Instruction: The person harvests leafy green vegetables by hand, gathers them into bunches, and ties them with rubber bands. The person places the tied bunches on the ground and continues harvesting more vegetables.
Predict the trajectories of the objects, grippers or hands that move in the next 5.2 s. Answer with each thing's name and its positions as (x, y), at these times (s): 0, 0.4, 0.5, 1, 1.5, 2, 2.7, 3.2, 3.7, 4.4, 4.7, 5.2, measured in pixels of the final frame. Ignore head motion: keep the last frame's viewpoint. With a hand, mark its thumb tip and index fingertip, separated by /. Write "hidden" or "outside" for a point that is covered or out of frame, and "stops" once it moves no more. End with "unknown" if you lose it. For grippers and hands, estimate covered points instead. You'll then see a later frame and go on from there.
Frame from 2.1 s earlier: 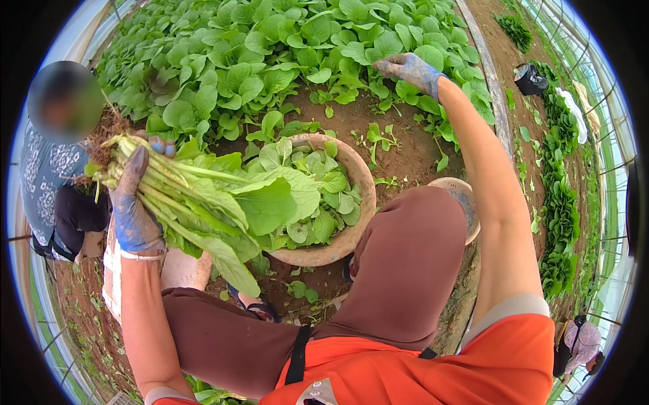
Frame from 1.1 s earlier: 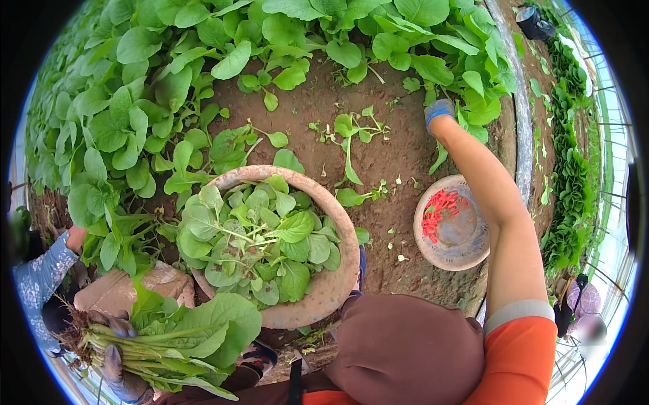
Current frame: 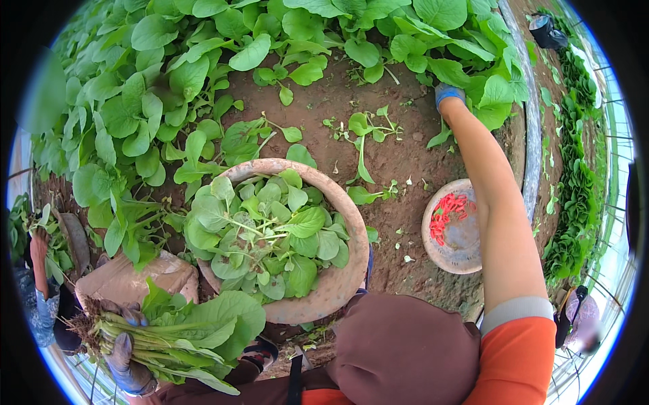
bunch of leafy greens: (172, 339) (171, 374) (186, 403) (175, 391) (189, 370) (177, 376) (180, 395) (161, 359) (158, 369) (161, 376) (160, 368) (158, 374)
small handful of leafy greens: hidden (408, 140) (367, 154) (127, 382) (122, 392) (137, 310) (115, 382) hidden hidden hidden hidden hidden
left hand: (124, 335)/(113, 306) (157, 374)/(127, 339) (189, 390)/(143, 369) (204, 391)/(163, 379) (207, 372)/(170, 340) (197, 372)/(171, 359) (159, 395)/(122, 358) (69, 352)/(72, 313) (87, 355)/(75, 332) (86, 364)/(75, 335) (66, 360)/(68, 318) (67, 365)/(64, 322)
right hand: (440, 89)/(439, 84) (402, 108)/(394, 96) (369, 104)/(347, 79) (100, 384)/(67, 350) unknown

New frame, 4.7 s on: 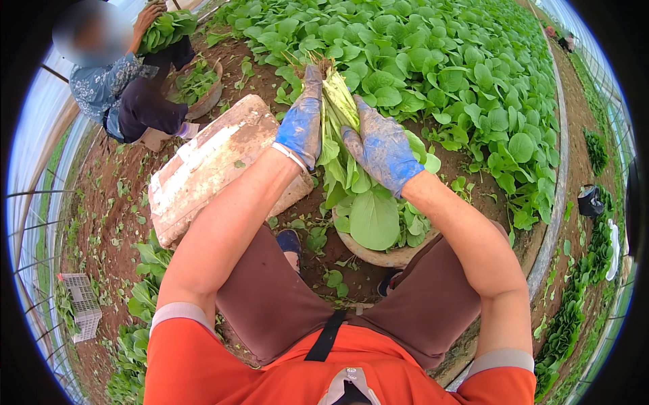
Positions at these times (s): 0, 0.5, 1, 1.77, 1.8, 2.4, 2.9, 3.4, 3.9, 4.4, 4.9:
bunch of leafy greens: (350, 157) (344, 157) (350, 155) (333, 148) (333, 149) (341, 145) (339, 156) (337, 164) (340, 152) (339, 145) (340, 152)
left hand: (312, 70)/(346, 81) (293, 70)/(336, 77) (337, 92)/(340, 86) (338, 75)/(325, 70) (337, 75)/(324, 70) (360, 102)/(349, 84) (338, 112)/(346, 102) (350, 127)/(360, 106) (335, 105)/(349, 84) (330, 98)/(333, 89) (350, 116)/(348, 94)
right hand: (343, 132)/(361, 99) (327, 133)/(346, 97) (341, 116)/(360, 111) (314, 143)/(336, 99) (314, 144)/(334, 99) (332, 141)/(346, 105) (343, 99)/(345, 64) (364, 92)/(364, 87) (330, 128)/(324, 109) (327, 137)/(343, 105) (325, 159)/(332, 119)

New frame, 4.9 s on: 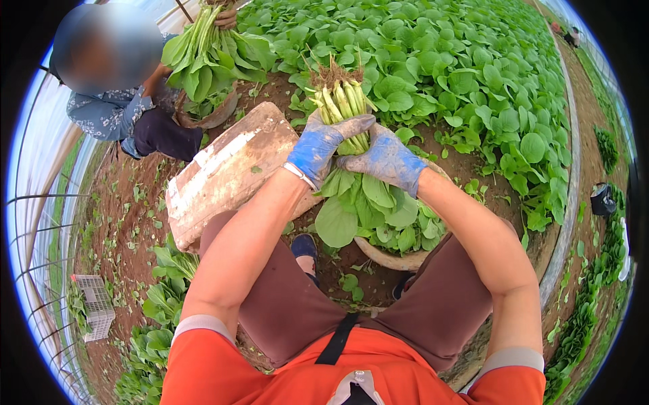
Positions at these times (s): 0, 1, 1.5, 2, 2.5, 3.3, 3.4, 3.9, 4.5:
bunch of leafy greens: (353, 157) (193, 137) (121, 126) (203, 90) (231, 120) (349, 136) (346, 135) (342, 141) (340, 152)
bunch of leafy greens with long roots: (213, 53) (213, 53) (213, 53) (228, 62) hidden hidden hidden hidden hidden
left hand: (362, 121)/(359, 100) (191, 100)/(183, 84) (142, 92)/(127, 76) (218, 69)/(193, 43) (241, 124)/(220, 83) (359, 137)/(333, 88) (360, 137)/(339, 92) (351, 145)/(337, 93) (347, 152)/(338, 108)
right hand: (339, 164)/(345, 124) (327, 147)/(320, 97) (249, 61)/(269, 9) (216, 62)/(224, 44) (242, 113)/(242, 74) (339, 140)/(361, 83) (339, 145)/(361, 84) (357, 159)/(345, 105) (343, 161)/(351, 58)

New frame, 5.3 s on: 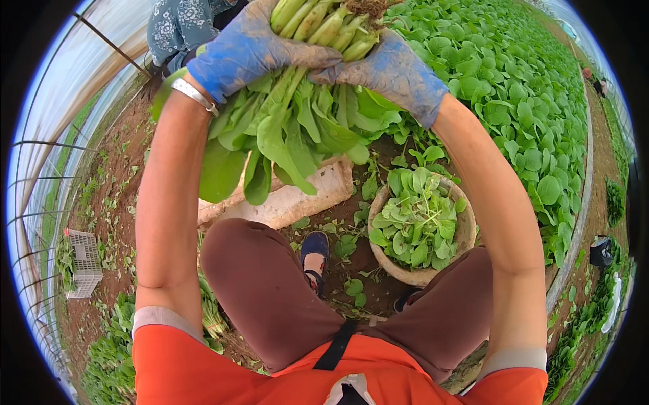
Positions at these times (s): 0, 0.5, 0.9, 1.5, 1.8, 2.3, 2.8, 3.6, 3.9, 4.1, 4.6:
bunch of leafy greens: (289, 86) (285, 114) (283, 115) (281, 115) (280, 113) (284, 118) (291, 118) (280, 138) stops
dirty white foam box: (284, 192) (284, 192) (284, 192) (284, 192) (284, 192) (284, 192) (279, 173) (272, 171) stops
left hand: (330, 61)/(326, 17) (329, 121)/(330, 86) (325, 124)/(327, 85) (324, 129)/(322, 87) (324, 127)/(323, 86) (323, 129)/(328, 90) (330, 128)/(328, 90) (320, 144)/(330, 103) (321, 142)/(335, 102) (323, 143)/(336, 103) (324, 140)/(333, 108)
right hand: (317, 87)/(317, 49) (330, 128)/(331, 106) (371, 88)/(352, 85) (341, 88)/(329, 91) (341, 88)/(340, 81) (360, 120)/(363, 119) (335, 173)/(347, 148) (361, 127)/(354, 117) (354, 129)/(352, 123) (353, 131)/(355, 123) (364, 125)/(368, 116)

